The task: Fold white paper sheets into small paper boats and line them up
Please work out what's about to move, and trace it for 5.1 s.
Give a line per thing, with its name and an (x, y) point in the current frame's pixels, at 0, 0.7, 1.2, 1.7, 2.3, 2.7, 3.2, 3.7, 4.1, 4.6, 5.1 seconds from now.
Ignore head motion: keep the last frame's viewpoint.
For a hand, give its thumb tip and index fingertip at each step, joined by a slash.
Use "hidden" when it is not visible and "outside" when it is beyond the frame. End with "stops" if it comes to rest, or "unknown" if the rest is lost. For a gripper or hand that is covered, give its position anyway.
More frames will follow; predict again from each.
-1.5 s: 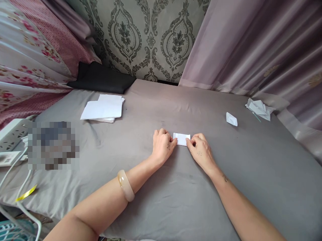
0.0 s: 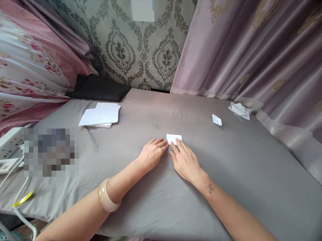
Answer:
white folded paper sheet: (174, 139) (174, 140) (175, 139) (178, 139) (171, 134) stops
left hand: (161, 150)/(169, 145) (170, 142)/(169, 140) (171, 143)/(170, 140) (170, 145)/(175, 144) (165, 146)/(168, 138) (167, 141)/(169, 142) (166, 140)/(167, 139) (166, 138)/(166, 139) stops
right hand: (172, 153)/(172, 142) (179, 144)/(181, 147) (180, 145)/(181, 145) (183, 145)/(178, 142) (178, 144)/(173, 143) (176, 146)/(172, 143) (176, 142)/(175, 145) (176, 139)/(177, 145) (176, 139)/(178, 144) stops

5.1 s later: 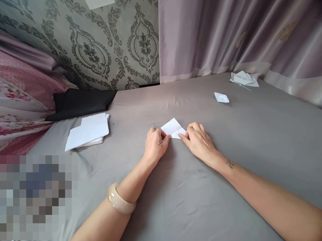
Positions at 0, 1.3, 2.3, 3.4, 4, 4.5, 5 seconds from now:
white folded paper sheet: (174, 129) (173, 129) (168, 141) (171, 138) stops
left hand: (168, 136)/(166, 138) (167, 135)/(163, 129) (161, 156)/(170, 143) (168, 143)/(168, 146) (169, 141)/(168, 145) (166, 141)/(164, 144) (164, 139)/(162, 144)
right hand: (180, 135)/(186, 138) (179, 148)/(179, 139) (177, 145)/(170, 145) (188, 152)/(173, 152) (190, 150)/(174, 152) (188, 149)/(174, 152) (187, 149)/(174, 151)

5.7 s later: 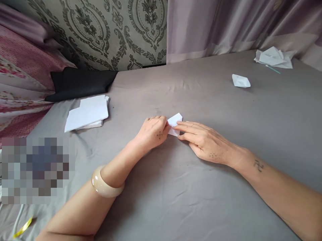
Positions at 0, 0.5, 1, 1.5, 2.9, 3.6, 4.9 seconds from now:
white folded paper sheet: (174, 125) (176, 122) (170, 125) (170, 126) (173, 129) (177, 128) (178, 130)
left hand: (168, 127)/(165, 130) (176, 136)/(175, 129) (195, 168)/(178, 137) (190, 160)/(171, 134) (169, 129)/(167, 122) (174, 129)/(175, 119) (171, 127)/(173, 129)
right hand: (190, 137)/(179, 142) (190, 138)/(176, 139) (191, 137)/(178, 140) (191, 137)/(179, 142) (178, 135)/(176, 127) (181, 131)/(179, 119) (188, 126)/(183, 129)

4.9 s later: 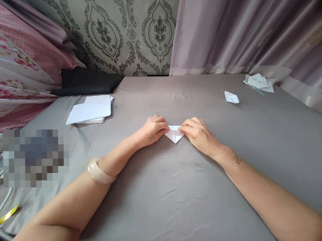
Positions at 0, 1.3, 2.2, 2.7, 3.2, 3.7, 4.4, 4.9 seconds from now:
left hand: (168, 130)/(169, 132) (172, 146)/(167, 145) (173, 132)/(167, 129) (177, 132)/(174, 124) (176, 128)/(173, 130) (172, 132)/(167, 136) (167, 130)/(164, 133) (166, 128)/(160, 132)
right hand: (183, 131)/(178, 133) (180, 140)/(171, 130) (181, 131)/(176, 122) (183, 135)/(178, 125) (185, 128)/(181, 130) (187, 129)/(186, 136) (186, 130)/(185, 135) (185, 130)/(189, 137)

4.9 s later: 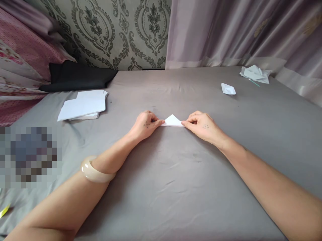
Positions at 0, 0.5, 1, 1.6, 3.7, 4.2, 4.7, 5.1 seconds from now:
left hand: (163, 121)/(158, 126) (162, 121)/(159, 125) (165, 123)/(170, 121) (160, 133)/(162, 136) unknown
right hand: (183, 122)/(187, 129) (183, 122)/(189, 129) (187, 122)/(189, 125) (171, 136)/(168, 126) (186, 122)/(184, 121) (184, 125)/(179, 116) (185, 124)/(180, 118) (192, 122)/(182, 119)

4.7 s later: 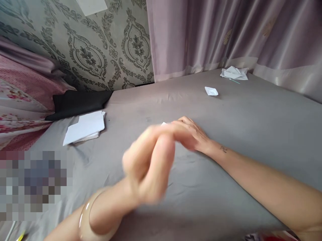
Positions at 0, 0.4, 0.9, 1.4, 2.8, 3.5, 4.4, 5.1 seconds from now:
white folded paper sheet: (165, 125) (169, 128) (168, 123) (171, 133) (169, 132) (170, 134) (173, 137) (173, 136)
right hand: (177, 129)/(171, 124) (182, 126)/(174, 124) (178, 118)/(176, 117) (172, 126)/(171, 127) (173, 129)/(166, 121) (171, 124)/(170, 126) (172, 125)/(169, 129) (173, 124)/(171, 126)

